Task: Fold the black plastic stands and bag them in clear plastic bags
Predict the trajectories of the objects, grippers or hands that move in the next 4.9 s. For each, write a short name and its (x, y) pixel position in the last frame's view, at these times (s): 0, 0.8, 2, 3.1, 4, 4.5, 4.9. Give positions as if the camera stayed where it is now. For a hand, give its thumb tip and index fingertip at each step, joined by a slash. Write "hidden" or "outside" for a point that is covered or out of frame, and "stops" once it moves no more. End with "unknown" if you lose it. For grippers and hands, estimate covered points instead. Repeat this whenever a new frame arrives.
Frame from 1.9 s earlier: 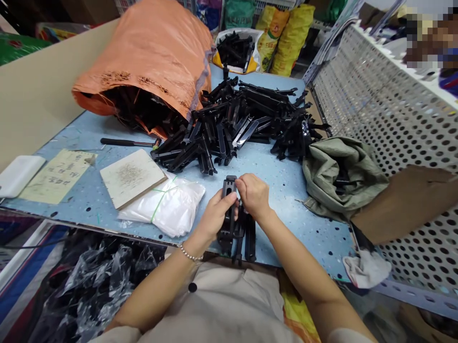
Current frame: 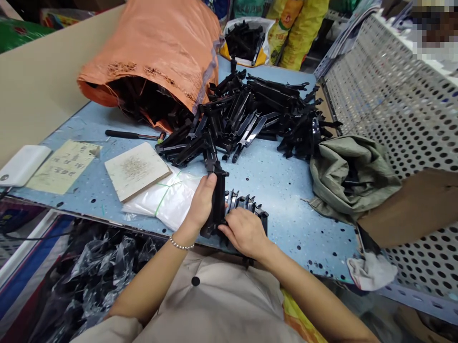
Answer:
black plastic stand: (218, 200) (237, 215) stops
black plastic stand: hidden (251, 144) (229, 199) (211, 257) (216, 191) (197, 186) (202, 186)
clear plastic bag: hidden hidden hidden hidden (187, 197) (176, 203) (180, 200)
left hand: (216, 175)/(218, 183) (233, 192)/(226, 175) (235, 197)/(224, 172) (207, 235)/(217, 247) (187, 198)/(185, 204) (176, 197)/(172, 202) (171, 194)/(170, 196)
right hand: (221, 227)/(227, 226) (245, 155)/(251, 153) (244, 224)/(239, 230) (231, 263)/(225, 250) (221, 208)/(214, 205) (201, 196)/(195, 197) (208, 196)/(207, 197)

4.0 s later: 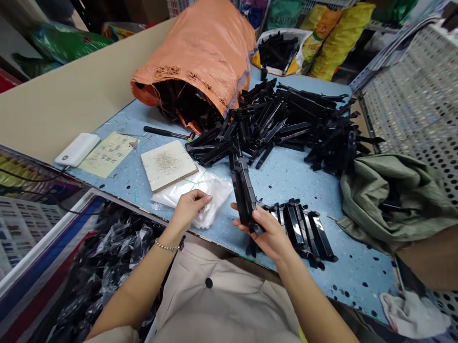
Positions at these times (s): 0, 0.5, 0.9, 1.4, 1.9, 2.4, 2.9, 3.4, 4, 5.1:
black plastic stand: (258, 233) (258, 233) (258, 233) (258, 233) (258, 233) (258, 233) (259, 226) (243, 216) (227, 196) (223, 192)
black plastic stand: (244, 193) (225, 186) (229, 187) (225, 209) (229, 206) (213, 202) hidden hidden hidden hidden
clear plastic bag: (213, 195) (203, 200) (207, 198) (204, 198) (215, 197) (214, 195) hidden hidden hidden hidden
clear plastic bag: hidden hidden hidden hidden hidden hidden hidden (212, 196) (210, 202) (209, 205)
left hand: (213, 197)/(209, 202) (204, 194)/(199, 198) (200, 190)/(198, 193) (194, 195)/(200, 186) (196, 221)/(213, 212) (212, 248)/(228, 226) unknown
right hand: (249, 211)/(240, 207) (229, 196)/(222, 197) (235, 198)/(232, 198) (231, 216)/(222, 227) (237, 211)/(222, 218) (208, 238)/(210, 219) (257, 236)/(263, 220) (237, 237)/(247, 209) (238, 216)/(229, 210) (234, 212)/(231, 206)

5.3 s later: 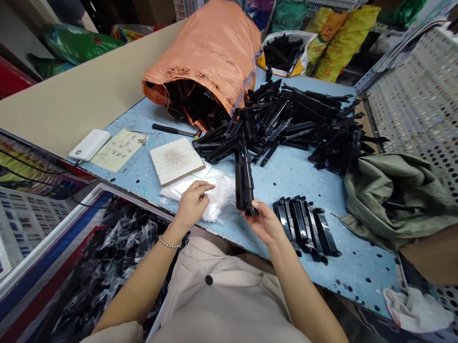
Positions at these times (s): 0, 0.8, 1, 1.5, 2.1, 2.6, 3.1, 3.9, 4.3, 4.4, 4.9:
black plastic stand: (285, 223) (285, 223) (286, 223) (252, 219) (239, 193) (234, 191) (245, 191) (235, 191) (240, 193) (237, 192) (259, 209)
black plastic stand: (245, 181) (194, 216) (125, 252) hidden hidden hidden hidden hidden hidden hidden hidden
clear plastic bag: (221, 194) (194, 210) (129, 255) hidden hidden hidden hidden hidden hidden hidden hidden
clear plastic bag: hidden hidden hidden (219, 187) (218, 202) (215, 201) (217, 197) (216, 200) (217, 201) (218, 202) (223, 193)
left hand: (206, 197)/(216, 188) (185, 249)/(197, 233) (129, 258)/(133, 254) (227, 210)/(226, 202) (226, 203)/(220, 203) (222, 201)/(213, 202) (217, 198)/(205, 199) (211, 200)/(213, 203) (222, 204)/(222, 201) (223, 203)/(222, 200) (211, 199)/(219, 182)
right hand: (252, 206)/(248, 201) (244, 240)/(237, 221) (281, 217)/(282, 206) (260, 234)/(251, 232) (241, 207)/(237, 209) (239, 206)/(238, 204) (243, 205)/(242, 202) (236, 209)/(238, 208) (241, 209)/(238, 208) (239, 209)/(238, 210) (253, 220)/(246, 220)

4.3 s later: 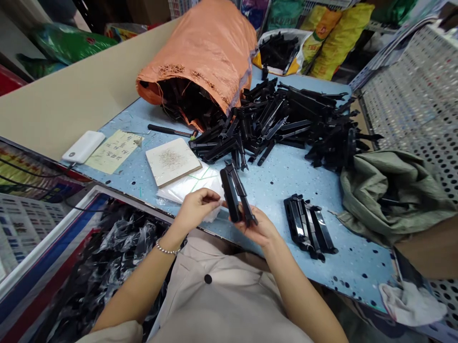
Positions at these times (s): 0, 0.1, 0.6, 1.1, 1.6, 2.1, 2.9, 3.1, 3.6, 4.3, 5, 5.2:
black plastic stand: (236, 193) (233, 192) (255, 209) (213, 206) hidden hidden hidden hidden hidden hidden hidden hidden
black plastic stand: (298, 224) (298, 224) (298, 224) (298, 224) (254, 211) (254, 214) (229, 184) (231, 202) (214, 201) hidden hidden hidden
black plastic stand: (320, 230) (320, 230) (320, 230) (320, 230) (320, 230) (320, 230) (320, 230) (320, 230) (320, 230) (308, 221) (236, 189) (243, 188)
clear plastic bag: (214, 201) (215, 202) (220, 193) (211, 199) (150, 239) hidden hidden hidden hidden hidden hidden hidden
left hand: (219, 204)/(219, 201) (220, 203)/(219, 200) (208, 199)/(216, 182) (211, 245)/(227, 229) (157, 229)/(157, 231) (210, 191)/(205, 194) (192, 193)/(190, 193) (192, 195)/(203, 189) (221, 235)/(237, 211) (214, 210)/(208, 207) (206, 193)/(196, 192) (210, 196)/(201, 196)
right hand: (238, 209)/(235, 208) (236, 209)/(236, 209) (250, 219)/(243, 220) (232, 229)/(226, 220) (265, 223)/(251, 219) (263, 220)/(260, 217) (236, 196)/(234, 196) (234, 217)/(228, 219) (221, 219)/(218, 218) (308, 229)/(309, 226) (236, 198)/(235, 200) (241, 202)/(236, 201)

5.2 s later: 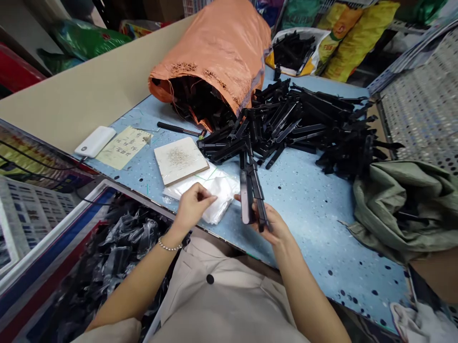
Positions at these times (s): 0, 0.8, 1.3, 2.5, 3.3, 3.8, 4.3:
black plastic stand: (252, 193) (246, 220) (176, 252) hidden hidden hidden hidden
black plastic stand: hidden hidden hidden (281, 191) (298, 197) (310, 236) (310, 236)
black plastic stand: hidden hidden hidden (244, 166) (244, 166) (254, 163) (269, 199)
clear plastic bag: (220, 196) (228, 193) (164, 241) hidden hidden hidden hidden
left hand: (217, 198)/(207, 198) (221, 216)/(235, 191) (183, 256)/(195, 239) (272, 192)/(267, 188) (281, 192)/(278, 202) (262, 184)/(262, 184) unknown
right hand: (248, 207)/(243, 206) (247, 225)/(242, 218) (225, 240)/(225, 244) (271, 218)/(264, 211) (278, 219)/(278, 225) (257, 176)/(258, 175) (279, 179)/(276, 186)

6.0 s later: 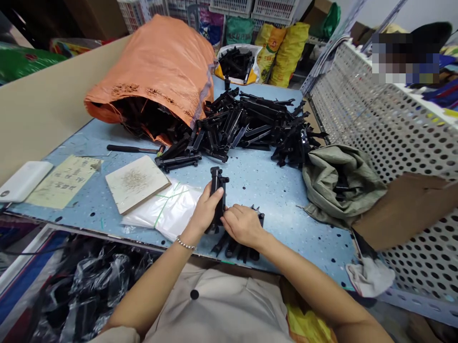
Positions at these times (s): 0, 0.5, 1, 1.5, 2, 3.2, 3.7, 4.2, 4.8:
black plastic stand: (218, 198) (227, 228) stops
black plastic stand: hidden hidden (246, 156) (230, 187) (217, 204) (208, 213) (216, 241) (216, 241) hidden
black plastic stand: hidden hidden hidden (234, 169) (234, 169) (234, 169) (225, 198) (224, 200) (212, 220)
left hand: (221, 189)/(221, 183) (226, 215)/(221, 218) (222, 200)/(224, 197) (238, 183)/(232, 171) (224, 186)/(218, 175) (208, 200)/(201, 190) (216, 190)/(224, 181) (232, 194)/(227, 184) (217, 208)/(211, 196)
right hand: (221, 222)/(226, 225) (224, 143)/(233, 141) (251, 156)/(248, 156) (246, 189)/(245, 188) (227, 210)/(230, 216) (226, 188)/(224, 186) (236, 196)/(224, 211) (235, 192)/(232, 204) (250, 225)/(252, 208)

